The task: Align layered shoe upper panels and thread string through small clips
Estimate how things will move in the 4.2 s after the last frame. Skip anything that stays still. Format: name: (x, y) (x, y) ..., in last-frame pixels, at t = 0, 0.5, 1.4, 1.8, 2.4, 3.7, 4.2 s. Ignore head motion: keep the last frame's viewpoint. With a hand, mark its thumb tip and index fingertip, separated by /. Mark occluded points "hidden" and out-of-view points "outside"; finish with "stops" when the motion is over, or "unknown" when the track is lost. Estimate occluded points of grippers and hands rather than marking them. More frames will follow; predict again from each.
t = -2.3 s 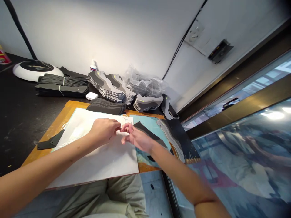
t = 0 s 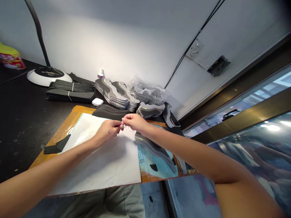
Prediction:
small metal clip with white string: (124, 125) (125, 132) (123, 124) (120, 122) (120, 120) (124, 128) (123, 126)
left hand: (120, 130)/(119, 133) (122, 140)/(122, 140) (123, 129)/(121, 129) (122, 129)/(117, 129) (120, 122)/(119, 122) (126, 131)/(123, 135) (122, 129)/(118, 129)
right hand: (123, 121)/(124, 126) (120, 131)/(124, 132) (121, 123)/(122, 128) (122, 127)/(115, 129) (125, 124)/(117, 126) (127, 130)/(123, 133) (126, 130)/(123, 133)

